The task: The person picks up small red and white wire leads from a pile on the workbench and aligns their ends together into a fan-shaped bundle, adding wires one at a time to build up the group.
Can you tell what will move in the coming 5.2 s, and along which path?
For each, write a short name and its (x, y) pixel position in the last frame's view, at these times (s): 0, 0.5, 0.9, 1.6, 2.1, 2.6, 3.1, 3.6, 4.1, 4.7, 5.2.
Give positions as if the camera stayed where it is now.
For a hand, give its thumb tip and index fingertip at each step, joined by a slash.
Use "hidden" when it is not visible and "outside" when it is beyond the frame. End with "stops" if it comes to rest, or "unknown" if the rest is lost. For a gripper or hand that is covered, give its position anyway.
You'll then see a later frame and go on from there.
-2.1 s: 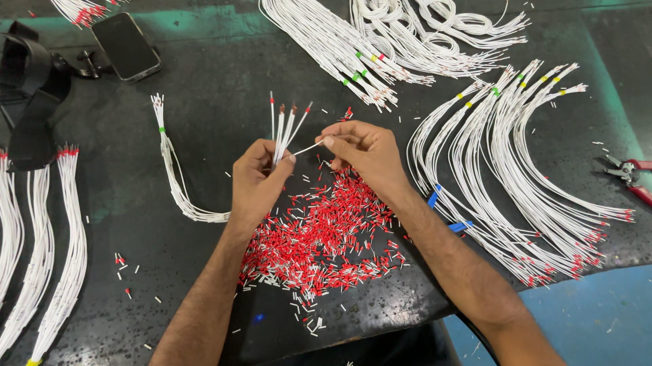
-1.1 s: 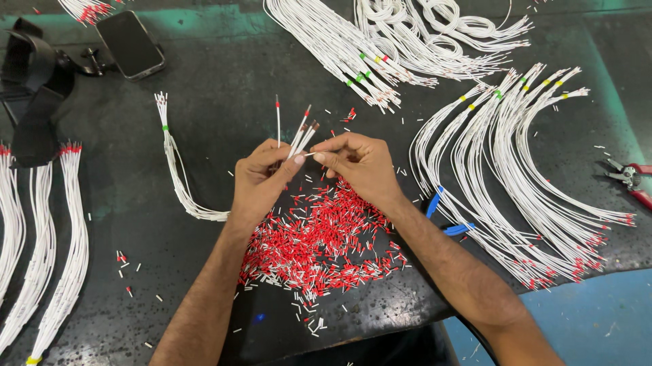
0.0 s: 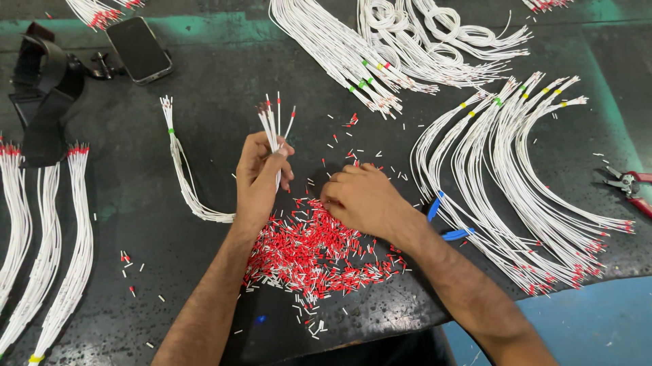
white wire bundle with green tape: (274, 140) (287, 140) (295, 141) (288, 145) (268, 139) (278, 156) (292, 163) (294, 165) (283, 165) (276, 153) (278, 155)
left hand: (281, 152)/(281, 142) (289, 152)/(298, 161) (299, 153)/(302, 137) (301, 154)/(297, 157) (278, 150)/(278, 156) (286, 168)/(284, 171) (294, 174)/(293, 173) (296, 176)/(292, 177) (292, 174)/(288, 177) (277, 166)/(283, 169) (287, 172)/(291, 159)
right hand: (329, 209)/(329, 203) (314, 193)/(319, 182) (326, 164)/(319, 149) (342, 135)/(342, 126) (336, 148)/(335, 139) (351, 160)/(351, 152) (350, 163)/(343, 156) (351, 165)/(344, 159) (343, 173)/(342, 154) (338, 233)/(333, 224) (341, 195)/(341, 188)

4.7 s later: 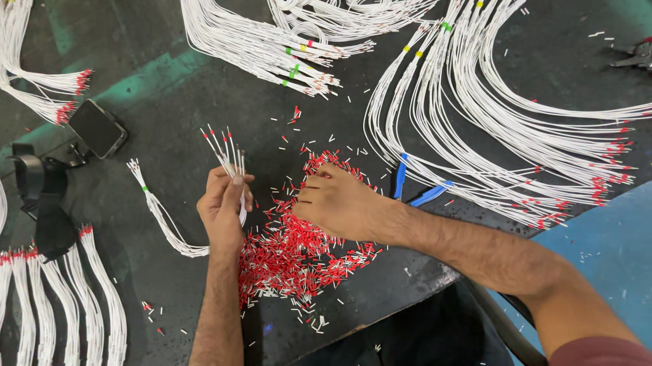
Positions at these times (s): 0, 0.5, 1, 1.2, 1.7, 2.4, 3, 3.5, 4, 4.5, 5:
white wire bundle with green tape: (233, 168) (235, 169) (236, 172) (240, 171) (248, 172) (254, 171) (254, 171) (258, 170) (260, 169) (254, 168) (253, 167)
left hand: (238, 179)/(247, 179) (251, 181)/(250, 168) (249, 181)/(243, 172) (255, 180)/(249, 174) (265, 183)/(260, 180) (268, 183)/(265, 181) (268, 183)/(267, 180) (272, 184)/(270, 180) (275, 184)/(272, 180) (269, 179)/(267, 177) (269, 178)/(266, 176)
right hand: (315, 222)/(306, 216) (297, 189)/(295, 183) (304, 182)/(296, 171) (311, 171)/(292, 159) (310, 157)/(297, 155) (309, 152)/(304, 148) (312, 151)/(311, 144) (313, 150)/(312, 144) (313, 150)/(312, 144) (310, 153)/(309, 147) (302, 165)/(301, 158)

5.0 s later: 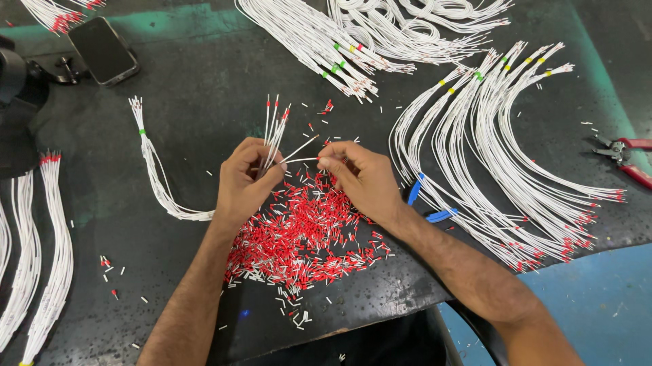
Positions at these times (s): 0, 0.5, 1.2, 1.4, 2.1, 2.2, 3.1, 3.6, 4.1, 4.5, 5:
left hand: (281, 166)/(279, 163) (274, 164)/(270, 153) (276, 158)/(275, 160) (279, 159)/(275, 162) (285, 162)/(278, 164) (285, 163)/(279, 165) (289, 165)/(282, 166) (285, 162)/(279, 161) stops
right hand: (323, 161)/(322, 155) (323, 200)/(323, 182) (330, 175)/(335, 169) (330, 163)/(335, 162) (338, 148)/(336, 142) (337, 148)/(336, 142) (337, 150)/(338, 142) (309, 188)/(315, 177) (316, 205)/(311, 200) (322, 177)/(319, 167) (319, 175)/(319, 165)

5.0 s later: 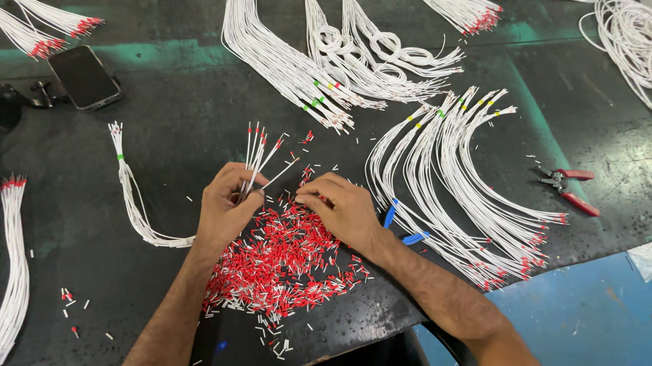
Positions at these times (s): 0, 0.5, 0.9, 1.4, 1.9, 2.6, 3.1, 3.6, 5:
white wire bundle with green tape: (253, 169) (253, 167) (254, 167) (259, 166) (261, 168) (261, 169) (262, 168) (266, 170) (269, 169)
left hand: (259, 193)/(263, 184) (261, 189)/(261, 186) (260, 189)/(260, 187) (265, 190)/(264, 186) (268, 194)/(267, 189) (269, 193)/(267, 188) (270, 193)/(268, 188) (272, 197)/(270, 192) (274, 200)/(274, 190)
right hand: (300, 201)/(301, 192) (289, 249)/(290, 228) (296, 227)/(298, 220) (315, 184)/(315, 182) (324, 169)/(321, 168) stops

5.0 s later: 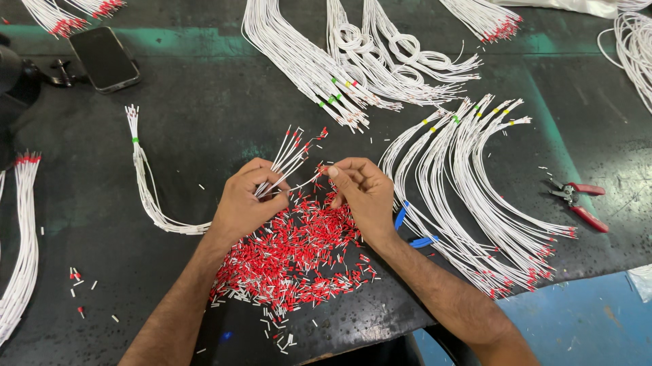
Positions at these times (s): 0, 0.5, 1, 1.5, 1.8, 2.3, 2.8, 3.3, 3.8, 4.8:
white wire bundle with green tape: (281, 166) (282, 166) (283, 165) (283, 164) (283, 163) (275, 164) (255, 160) (252, 162) (239, 160) (247, 163)
left hand: (284, 197)/(284, 187) (285, 198)/(286, 188) (286, 197)/(287, 188) (285, 197)/(286, 187) (286, 198)/(286, 188) (280, 191)/(279, 184) (268, 188)/(267, 182) (261, 191)/(262, 187) (255, 188)/(255, 184) (256, 191)/(257, 187)
right hand: (334, 174)/(335, 169) (334, 173)/(334, 168) (335, 171)/(335, 167) (336, 169)/(336, 165) (337, 169)/(337, 166) (341, 167)/(341, 162) (319, 194)/(312, 172) (318, 199)/(306, 180) (300, 204)/(311, 194) (310, 187)/(328, 192)

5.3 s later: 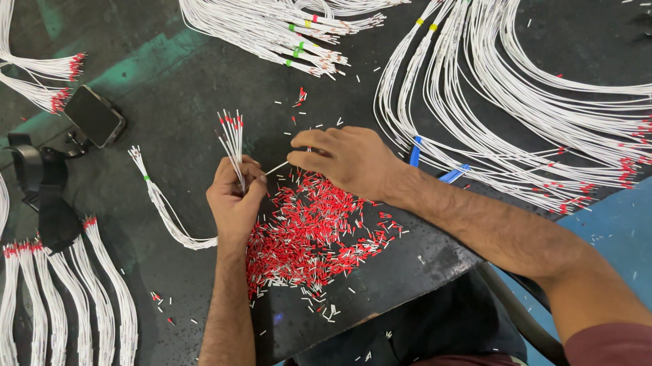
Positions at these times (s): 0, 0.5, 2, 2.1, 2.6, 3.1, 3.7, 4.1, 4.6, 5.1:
right hand: (318, 168)/(294, 159) (309, 169)/(306, 160) (308, 173)/(307, 160) (303, 170)/(315, 160) (321, 177)/(295, 169) (314, 179)/(303, 171) (302, 178)/(322, 158) (318, 172)/(292, 160) (310, 162)/(310, 154) (322, 188)/(324, 175)

